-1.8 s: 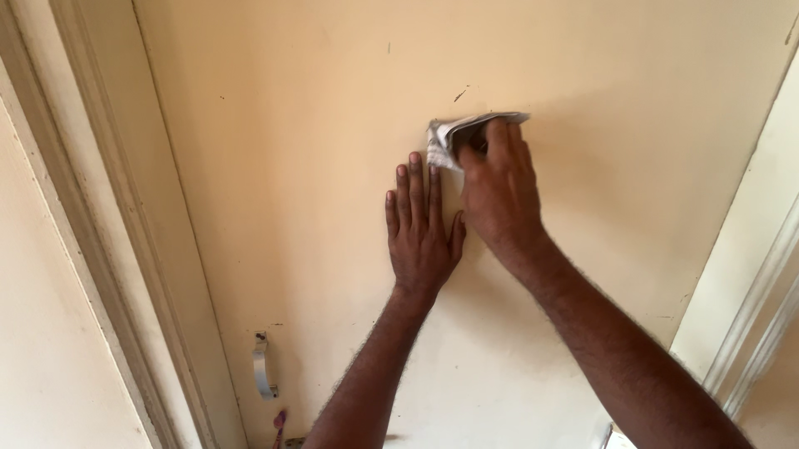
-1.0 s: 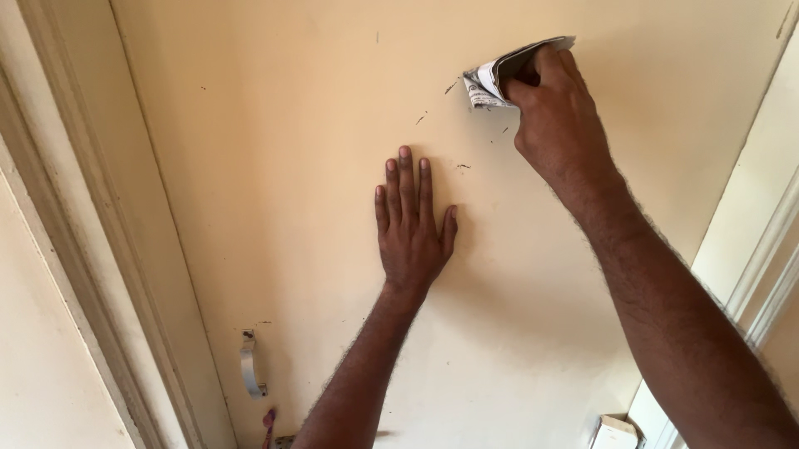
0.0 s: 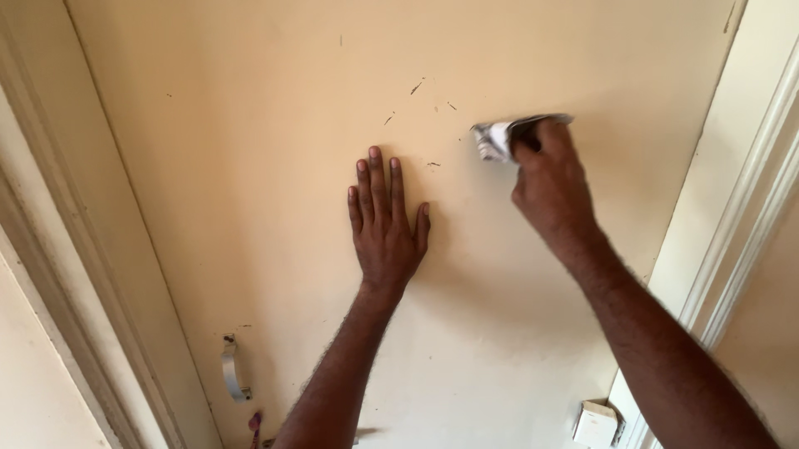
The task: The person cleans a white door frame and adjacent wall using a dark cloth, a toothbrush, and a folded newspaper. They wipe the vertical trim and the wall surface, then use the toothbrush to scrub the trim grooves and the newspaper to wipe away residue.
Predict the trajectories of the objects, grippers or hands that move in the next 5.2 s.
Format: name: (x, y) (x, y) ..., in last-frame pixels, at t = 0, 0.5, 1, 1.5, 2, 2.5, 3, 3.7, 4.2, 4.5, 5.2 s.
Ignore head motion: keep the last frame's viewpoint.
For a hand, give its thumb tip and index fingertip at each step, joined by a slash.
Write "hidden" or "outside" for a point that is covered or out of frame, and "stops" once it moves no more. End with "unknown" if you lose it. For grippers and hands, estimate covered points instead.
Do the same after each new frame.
folded newspaper: (509, 136) (519, 131) (516, 138) (481, 116) (484, 116) (492, 121) (497, 125) (469, 74) (455, 101) (459, 93) (412, 142)
right hand: (529, 167)/(515, 151) (528, 166)/(514, 146) (524, 170)/(513, 149) (496, 148)/(483, 126) (499, 148)/(486, 127) (505, 151)/(492, 133) (509, 153)/(497, 134) (482, 114)/(472, 87) (466, 134)/(457, 113) (459, 134)/(453, 113) (436, 171)/(423, 146)

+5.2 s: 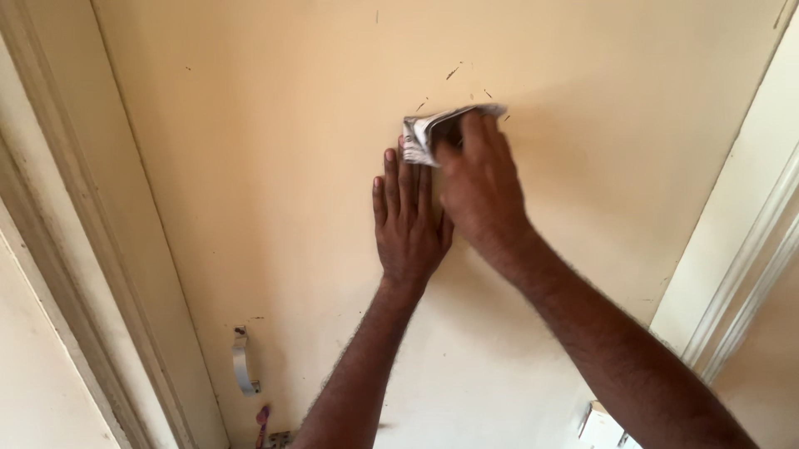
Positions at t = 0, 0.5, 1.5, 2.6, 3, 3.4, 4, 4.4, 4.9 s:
folded newspaper: (442, 131) (495, 170) (479, 171) (442, 147) (344, 233) (290, 372) outside (372, 445) (369, 445)
left hand: (448, 194)/(420, 152) (448, 194)/(412, 152) (444, 193)/(409, 152) (407, 321)/(389, 280) (289, 387)/(249, 371) (241, 420)/(236, 396) outside (353, 448)/(350, 434) (337, 440)/(344, 434)
right hand: (465, 162)/(454, 136) (505, 195)/(493, 174) (490, 202)/(483, 181) (437, 187)/(434, 156) (345, 264)/(330, 238) (301, 390)/(291, 370) outside/(366, 437) (379, 445)/(378, 417) outside/(364, 412)

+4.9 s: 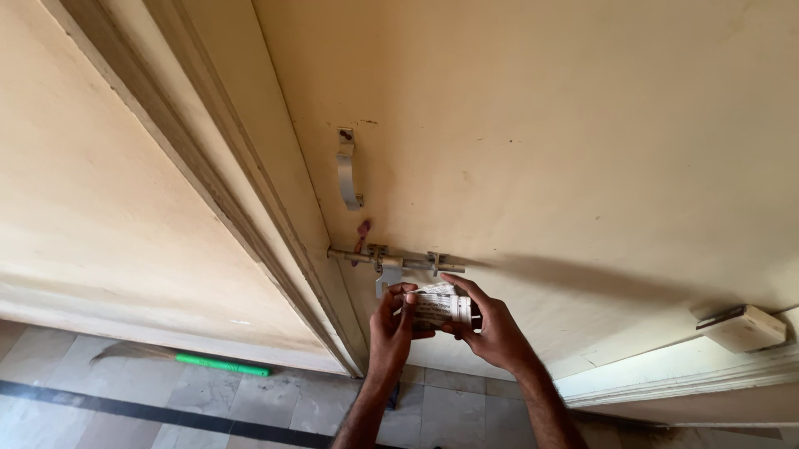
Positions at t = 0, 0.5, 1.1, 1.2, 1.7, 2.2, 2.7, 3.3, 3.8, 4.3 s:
folded newspaper: (441, 308) (413, 304) (388, 294) (386, 295) (384, 296) (402, 301) (412, 315) (407, 319) (412, 353) (409, 341)
left hand: (409, 294)/(414, 286) (394, 307)/(391, 272) (378, 290)/(383, 290) (374, 290)/(383, 290) (363, 287)/(368, 277) (379, 304)/(393, 295) (365, 307)/(388, 309) (363, 297)/(378, 306) (389, 322)/(390, 325) (373, 304)/(381, 311)
right hand: (441, 330)/(442, 274) (449, 290)/(440, 266) (399, 320)/(414, 282) (400, 317)/(413, 278) (411, 314)/(417, 276) (432, 309)/(437, 293) (451, 303)/(451, 303) (451, 302)/(452, 308) (422, 321)/(426, 315) (435, 314)/(438, 319)

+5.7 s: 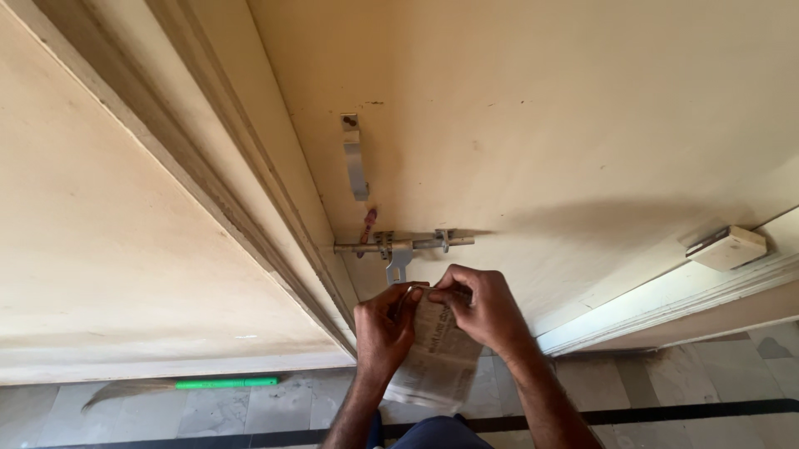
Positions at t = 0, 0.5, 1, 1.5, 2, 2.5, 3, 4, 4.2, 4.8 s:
folded newspaper: (437, 350) (452, 365) (497, 338) (488, 305) (482, 312) (483, 342) (459, 360) (442, 358) (442, 371) (432, 377)
left hand: (418, 293)/(420, 286) (437, 302)/(438, 295) (453, 337)/(451, 339) (453, 316)/(473, 309) (473, 324)/(477, 328) (461, 329)/(461, 327) (409, 337)/(425, 338) (409, 344)/(414, 331) (421, 346)/(421, 339) (418, 345)/(416, 342)
right hand: (439, 296)/(440, 295) (438, 291)/(440, 289) (508, 252)/(506, 254) (508, 325)/(504, 326) (509, 318)/(509, 304) (495, 325)/(494, 312) (474, 344)/(475, 342) (467, 319)/(468, 329) (457, 327)/(456, 335) (444, 320)/(442, 333)

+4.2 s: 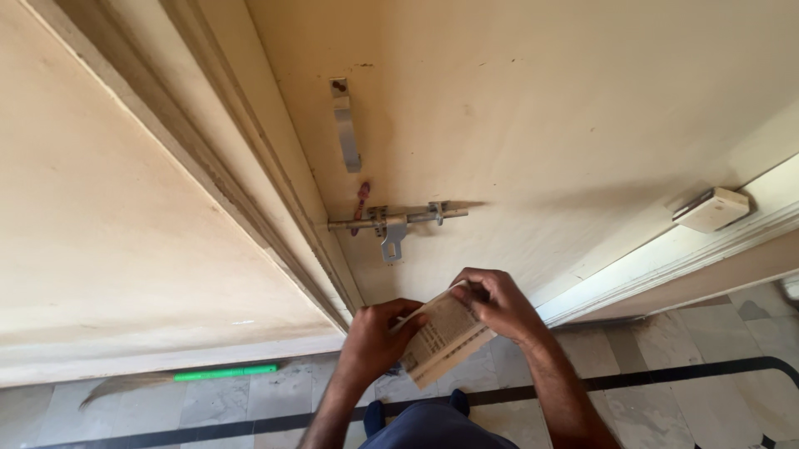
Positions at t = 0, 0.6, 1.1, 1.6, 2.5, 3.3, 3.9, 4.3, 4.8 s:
folded newspaper: (442, 335) (434, 342) (448, 314) (450, 317) (442, 326) (451, 328) (422, 300) (428, 298) (449, 303)
left hand: (421, 312)/(420, 307) (418, 311)/(416, 310) (421, 319)/(419, 286) (424, 328)/(427, 286) (407, 301)/(414, 291) (415, 318)/(402, 325) (404, 300)/(407, 308) (408, 299)/(407, 296) (426, 300)/(422, 297)
right hand: (453, 294)/(453, 301) (440, 288)/(439, 301) (471, 265)/(463, 284) (472, 268)/(461, 289) (464, 272)/(458, 279) (471, 279)/(467, 287) (438, 299)/(435, 281) (438, 300)/(434, 279) (444, 304)/(442, 288)

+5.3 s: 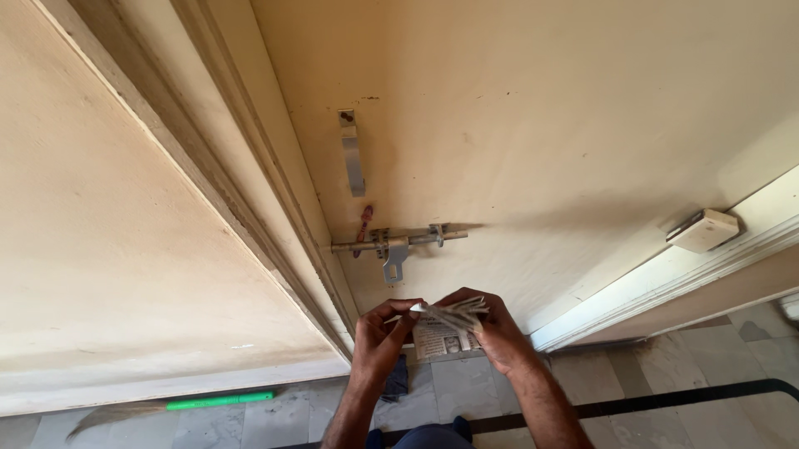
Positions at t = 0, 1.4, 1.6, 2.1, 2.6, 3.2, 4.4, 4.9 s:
folded newspaper: (448, 327) (430, 326) (426, 327) (428, 330) (422, 325) (431, 291) (394, 232) (396, 235)
left hand: (413, 314)/(419, 306) (406, 313)/(408, 318) (404, 316)/(406, 324) (410, 310)/(410, 309) (393, 303)/(395, 306) (411, 298)/(407, 296) (392, 265)/(367, 246) (369, 247)/(352, 229)
right hand: (449, 313)/(442, 307) (445, 310)/(442, 317) (433, 318)/(435, 319) (424, 313)/(424, 315) (427, 307)/(426, 308) (438, 304)/(438, 292) (422, 230)/(406, 224) (421, 231)/(410, 222)

